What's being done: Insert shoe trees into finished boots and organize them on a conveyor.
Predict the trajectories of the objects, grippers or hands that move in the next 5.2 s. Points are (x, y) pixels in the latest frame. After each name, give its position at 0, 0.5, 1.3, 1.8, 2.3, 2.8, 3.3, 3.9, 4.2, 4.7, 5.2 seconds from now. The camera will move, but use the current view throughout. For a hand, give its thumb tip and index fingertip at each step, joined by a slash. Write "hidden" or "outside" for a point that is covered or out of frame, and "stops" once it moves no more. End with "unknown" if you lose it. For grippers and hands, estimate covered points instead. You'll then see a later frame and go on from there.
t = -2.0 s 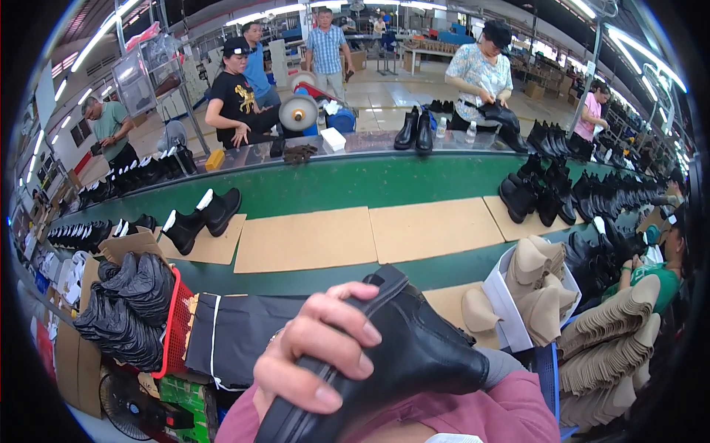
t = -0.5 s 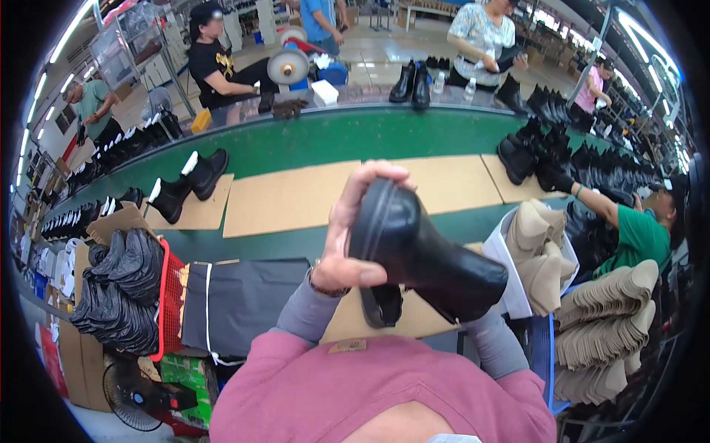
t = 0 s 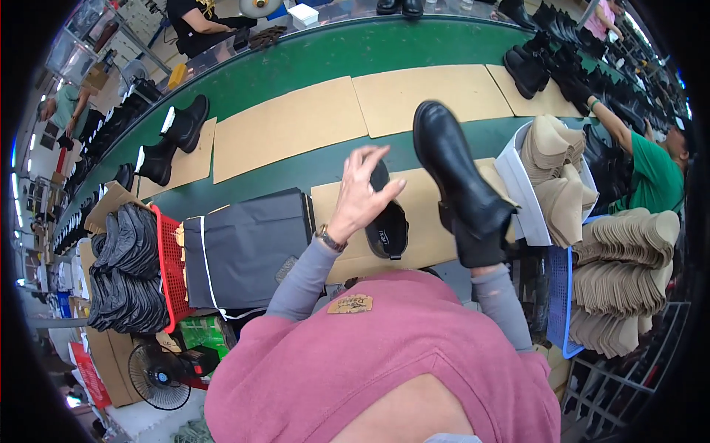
black leather ankle boot: (460, 183) (427, 202) (442, 190) (383, 59) (368, 56) stops
black leather ankle boot: (386, 221) (384, 204) (395, 183) (356, 69) (338, 63) stops
tan cardboard sheet: (416, 95) (416, 95) (416, 95) (416, 95) (416, 95) (419, 85) (409, 72) stops
left hand: (402, 185)/(387, 150) (379, 205)/(380, 193) (362, 207)/(346, 189) (364, 207)/(347, 191) (363, 210)/(350, 193) (363, 211)/(349, 194) (365, 209)/(351, 194) (368, 208)/(354, 193) (358, 212)/(346, 196) (356, 205)/(345, 189) (355, 205)/(344, 190)
right hand: (450, 203)/(452, 183) (459, 250)/(464, 219) (425, 175)/(436, 169) (373, 76)/(378, 69) (424, 123)/(425, 129) (420, 112)/(414, 116) (367, 117)/(368, 127) (325, 117)/(322, 128) (353, 187)/(351, 170) (393, 239)/(388, 217) (507, 220)/(503, 198)

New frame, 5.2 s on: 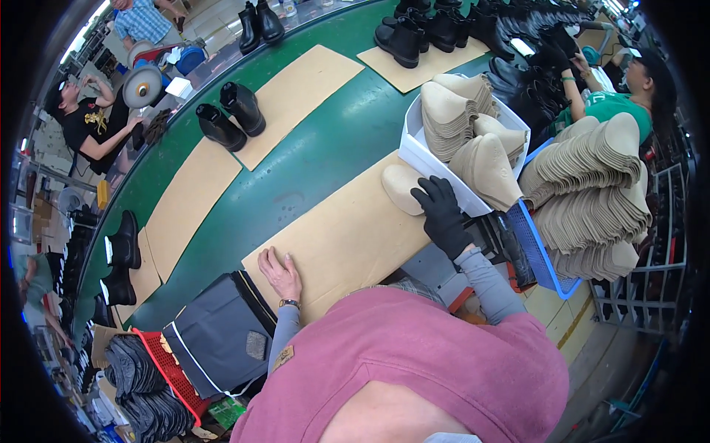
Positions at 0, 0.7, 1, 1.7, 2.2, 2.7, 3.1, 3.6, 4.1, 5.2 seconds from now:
right hand: (431, 210)/(415, 192) (434, 205)/(430, 188) (425, 201)/(422, 184) (425, 174)/(429, 158) (413, 145)/(420, 145) (367, 189)/(356, 167) (378, 192)/(375, 174) (345, 236)/(361, 235) (344, 235)/(359, 235) (329, 183)/(314, 212)

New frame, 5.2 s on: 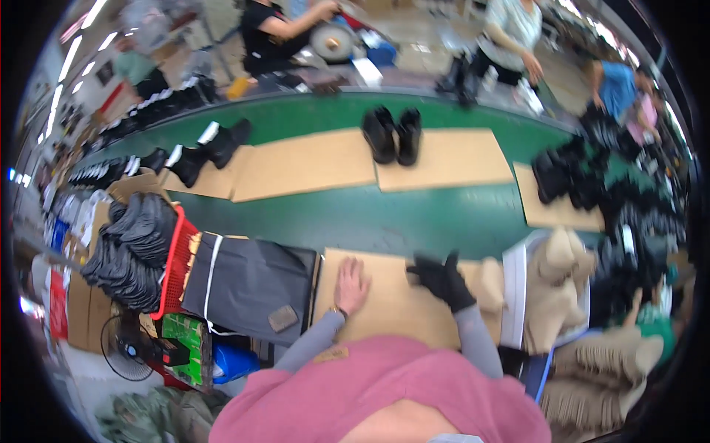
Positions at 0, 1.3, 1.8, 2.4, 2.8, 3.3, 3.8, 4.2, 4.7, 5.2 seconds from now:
right hand: (447, 255)/(415, 264) (418, 293)/(421, 275) (409, 300)/(417, 280) stops

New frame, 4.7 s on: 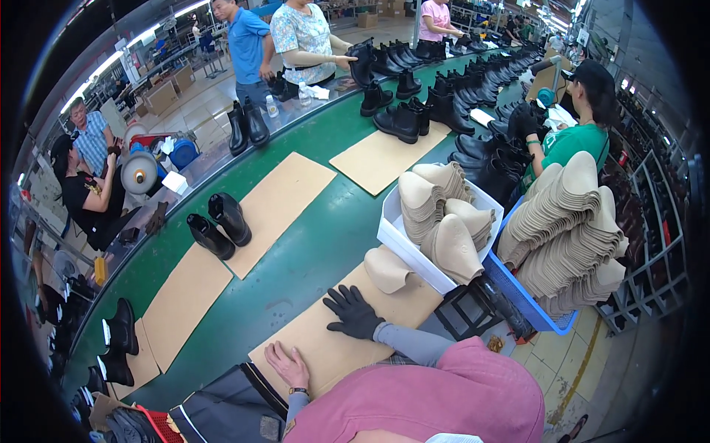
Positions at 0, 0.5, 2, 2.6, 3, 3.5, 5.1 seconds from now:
black leather ankle boot: (230, 218) (230, 218) (230, 218) (230, 218) (218, 216) (261, 204) (358, 148)
black leather ankle boot: (210, 236) (210, 236) (210, 236) (210, 236) (202, 241) (234, 209) (340, 163)
right hand: (330, 326)/(327, 299) (327, 310)/(329, 285) (323, 313)/(324, 290) (227, 259)/(216, 234) (206, 235)/(212, 234) (234, 188)/(241, 183) (355, 168)/(363, 160)

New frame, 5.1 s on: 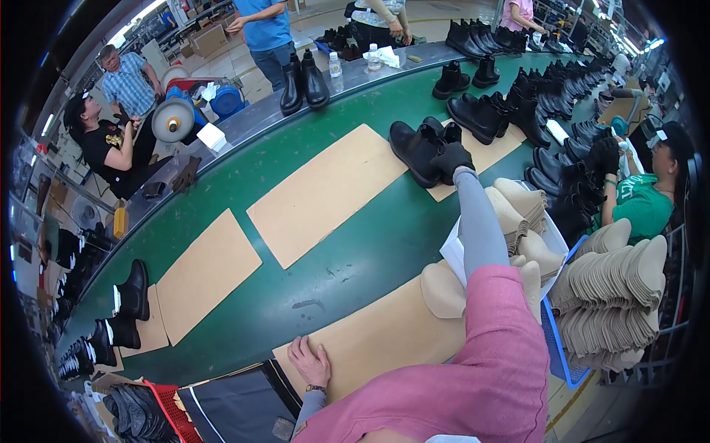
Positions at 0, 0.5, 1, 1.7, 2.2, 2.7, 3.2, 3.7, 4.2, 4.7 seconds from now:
black leather ankle boot: (442, 142) (453, 136) (453, 145) (453, 154) (453, 154) hidden hidden hidden hidden hidden
black leather ankle boot: (416, 153) (424, 135) (422, 153) (426, 158) (426, 158) hidden hidden hidden hidden hidden
left hand: (320, 348)/(305, 338) (322, 352)/(307, 342) (322, 346)/(307, 337) (326, 343)/(310, 335) (327, 337)/(309, 326) (331, 336)/(315, 325) (326, 340)/(310, 328) (318, 336)/(304, 325) stops
right hand: (434, 164)/(443, 156) (447, 125)/(451, 122) (440, 171)/(447, 159) (370, 217)/(381, 195) (367, 319)/(369, 298) (388, 298)/(395, 294) (381, 301)/(390, 297) (376, 298)/(385, 295) (374, 289)/(382, 290) (374, 290)/(383, 290)

